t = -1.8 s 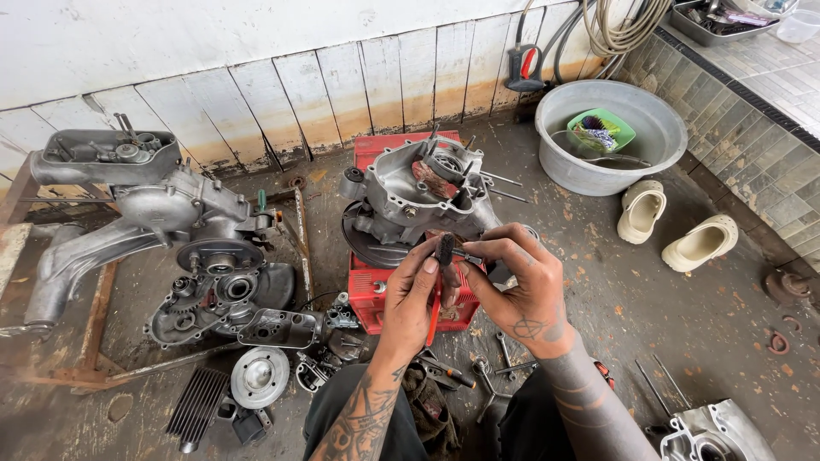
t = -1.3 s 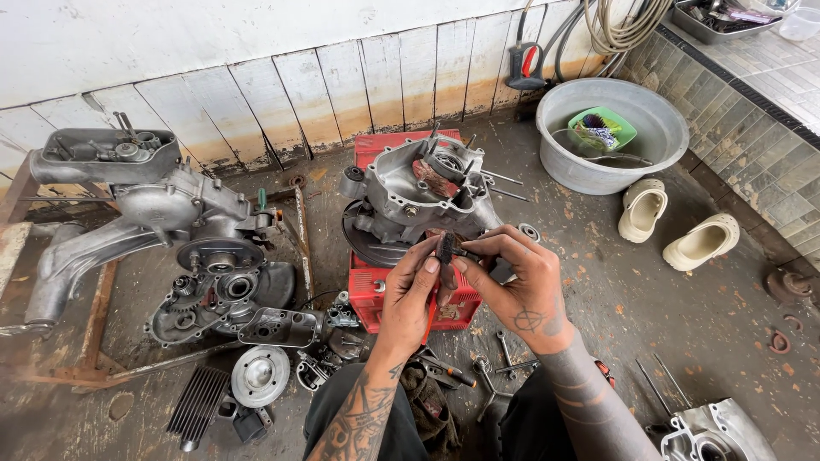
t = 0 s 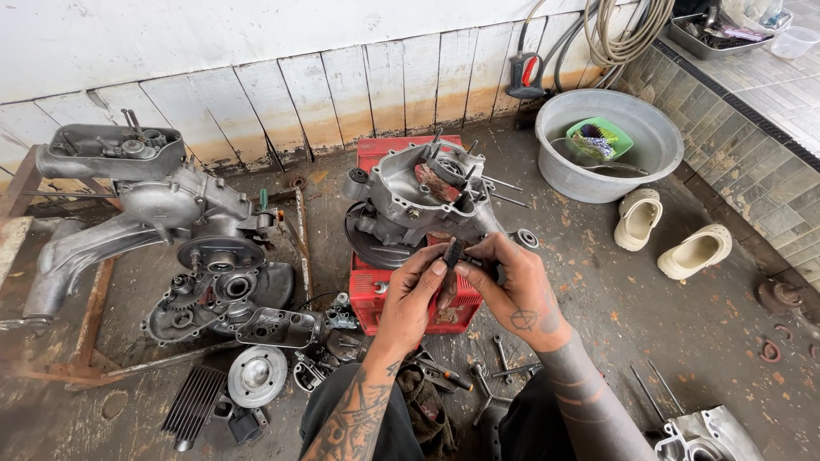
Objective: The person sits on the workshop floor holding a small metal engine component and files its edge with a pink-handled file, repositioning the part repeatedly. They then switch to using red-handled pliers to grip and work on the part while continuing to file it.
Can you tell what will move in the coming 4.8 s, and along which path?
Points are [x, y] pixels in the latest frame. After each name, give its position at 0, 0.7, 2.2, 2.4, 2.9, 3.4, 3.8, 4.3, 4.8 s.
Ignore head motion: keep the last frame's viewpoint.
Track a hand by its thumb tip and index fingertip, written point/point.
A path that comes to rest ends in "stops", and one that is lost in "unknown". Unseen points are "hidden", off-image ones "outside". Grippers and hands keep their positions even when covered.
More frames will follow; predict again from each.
red-handled brush with black bristles: [437, 289] [435, 294] [430, 302] [429, 304] [429, 306] stops
small metal engine pin: [469, 260] [455, 258] stops
left hand: [441, 263]/[456, 245] [432, 258]/[445, 251] [442, 260]/[447, 261] [437, 259]/[446, 260] [432, 258]/[442, 259] [443, 262]/[451, 265] stops
right hand: [457, 270]/[470, 260] [456, 269]/[459, 242] [466, 250]/[468, 273] [459, 253]/[461, 276] [454, 269]/[463, 254] [462, 253]/[478, 281] [460, 268]/[468, 259] [455, 267]/[465, 266] [461, 253]/[468, 272]

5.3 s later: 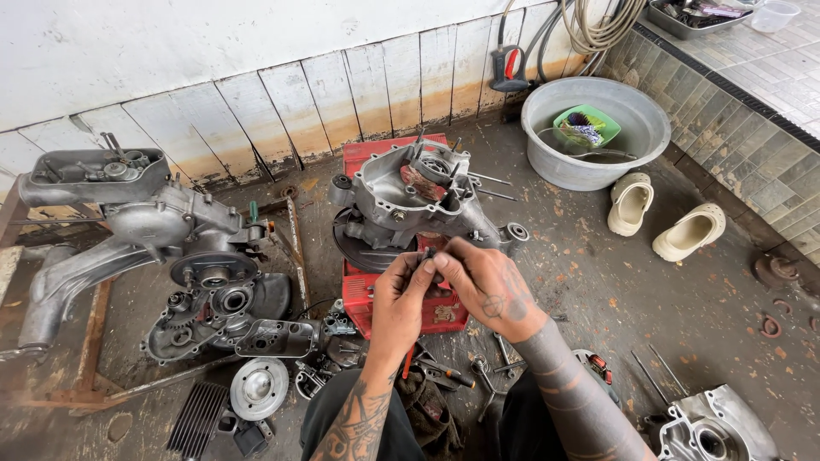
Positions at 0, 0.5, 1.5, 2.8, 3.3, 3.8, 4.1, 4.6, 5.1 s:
small metal engine pin: [434, 257] [438, 259] [440, 260] [474, 240] [467, 247] [447, 262] stops
left hand: [432, 260]/[439, 267] [425, 257]/[433, 264] [424, 257]/[432, 262] [407, 259]/[427, 254] [410, 267]/[436, 256] [408, 269]/[427, 257] [414, 266]/[430, 251] [415, 265]/[425, 253] [421, 263]/[431, 258]
right hand: [439, 250]/[444, 272] [437, 259]/[445, 267] [434, 267]/[443, 269] [487, 235]/[481, 252] [484, 242]/[475, 256] [445, 273]/[449, 264] [444, 272]/[449, 259] [446, 272]/[450, 258] [447, 274]/[448, 265]

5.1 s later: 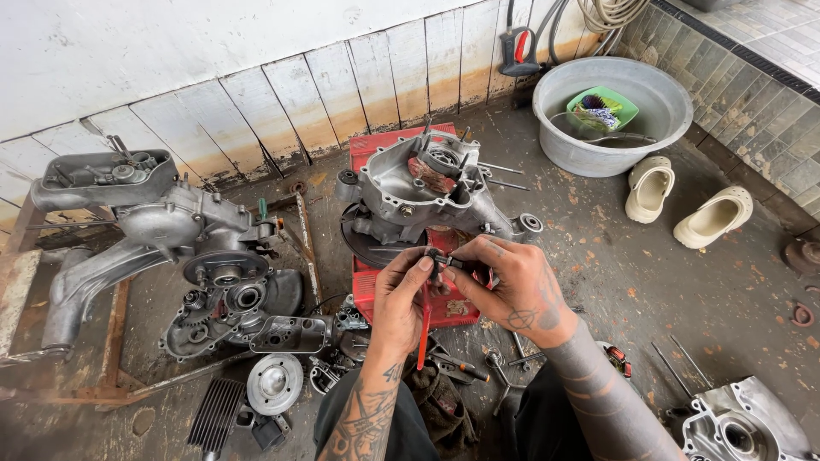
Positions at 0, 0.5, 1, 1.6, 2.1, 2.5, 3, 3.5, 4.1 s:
left hand: [426, 259]/[436, 254] [434, 262]/[442, 260] [426, 257]/[435, 257] [431, 261]/[438, 257] [426, 261]/[436, 260] [442, 264]/[446, 264] [441, 262]/[447, 262] [440, 264]/[445, 263] [434, 262]/[440, 263]
right hand: [452, 270]/[453, 262] [454, 253]/[471, 281] [447, 270]/[452, 248] [455, 259]/[460, 264] [442, 273]/[451, 256] [452, 250]/[470, 280] [456, 254]/[462, 262] [454, 249]/[471, 275] [452, 262]/[459, 259]

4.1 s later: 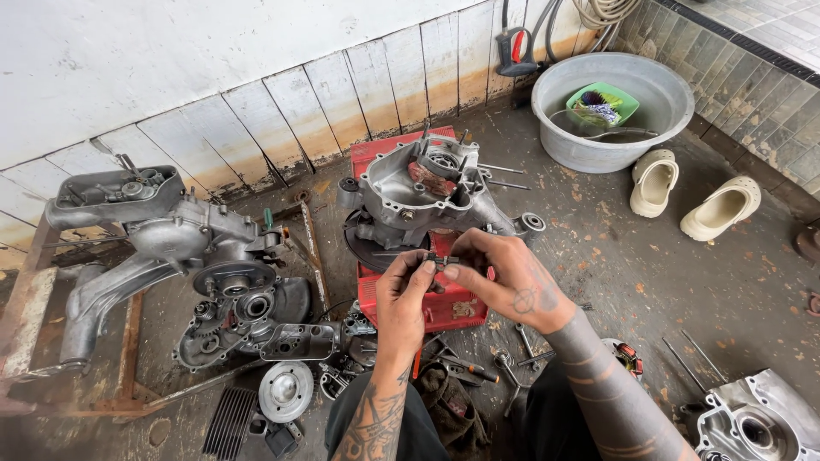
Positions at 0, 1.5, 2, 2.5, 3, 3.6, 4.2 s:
red-handled brush with black bristles: [423, 315] [426, 306] [432, 299] stops
small metal engine pin: [446, 260] [478, 235] [443, 259] [447, 265] [446, 265] [444, 262] [441, 259]
left hand: [430, 265]/[436, 265] [399, 259]/[405, 247] [408, 264]/[412, 247] [412, 265]/[412, 250] [421, 264]/[420, 252] stops
right hand: [445, 263]/[453, 260] [490, 230]/[491, 254] [451, 266]/[456, 254] [445, 277]/[449, 261] [448, 275]/[452, 265] [447, 271]/[455, 261] [438, 264]/[456, 268]

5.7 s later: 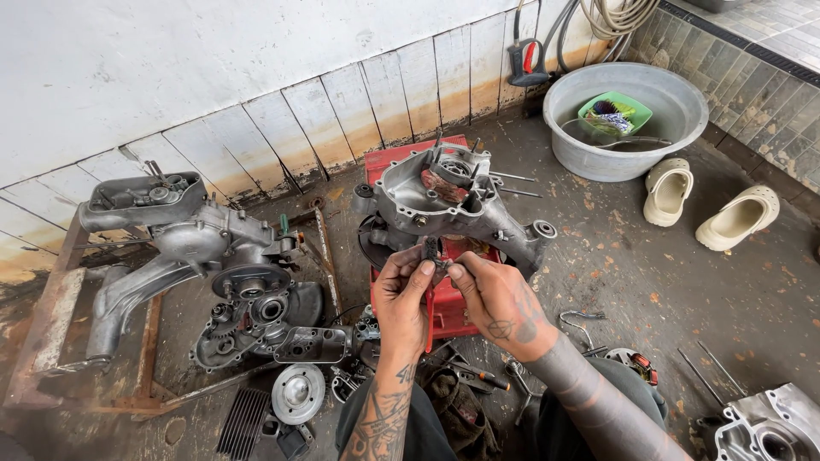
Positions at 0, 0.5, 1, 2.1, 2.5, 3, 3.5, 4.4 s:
red-handled brush with black bristles: [429, 296] [432, 297] [440, 301] [437, 298] [437, 297] [434, 296] [445, 301] [434, 306]
small metal engine pin: [445, 265] [446, 265] [454, 264] [451, 267] [449, 268] [447, 266] [456, 263] [483, 249]
right hand: [454, 270]/[455, 279] [446, 283]/[456, 254] [460, 261]/[465, 273] [454, 278]/[461, 265] [460, 264]/[469, 287] [455, 265]/[459, 278] [461, 261]/[479, 290] [498, 239]/[499, 272]

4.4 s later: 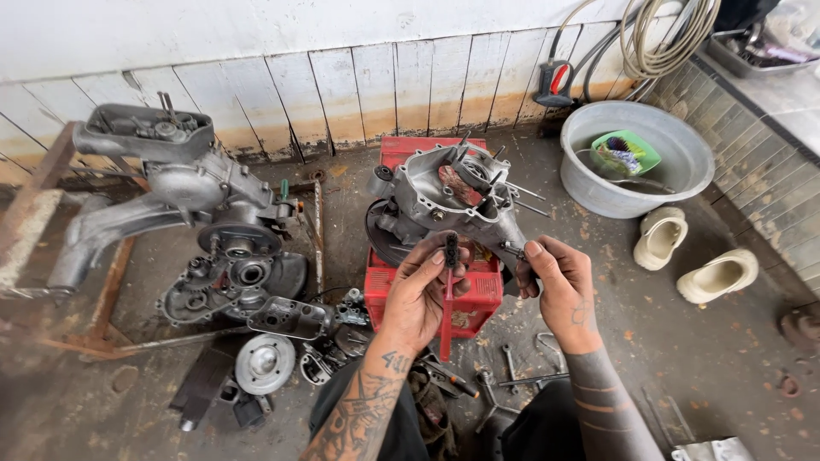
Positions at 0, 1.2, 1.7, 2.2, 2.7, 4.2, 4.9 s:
red-handled brush with black bristles: [447, 297] [442, 297] [442, 292] [472, 286] [511, 251] [530, 248] [533, 255]
small metal engine pin: [512, 250] [466, 262] [462, 259] [409, 240] [449, 244] [484, 271] [464, 261]
left hand: [440, 255]/[448, 234] [475, 279]/[471, 258] [458, 262]/[457, 248] [400, 236]/[403, 224] [454, 259]/[441, 223] [490, 298]/[483, 255] [473, 278]/[458, 239]
right hand: [531, 243]/[523, 276] [480, 263]/[475, 275] [461, 269]/[466, 262] [477, 291]/[470, 300] [522, 241]/[499, 255] [547, 226]/[547, 254] [538, 224]/[533, 270]

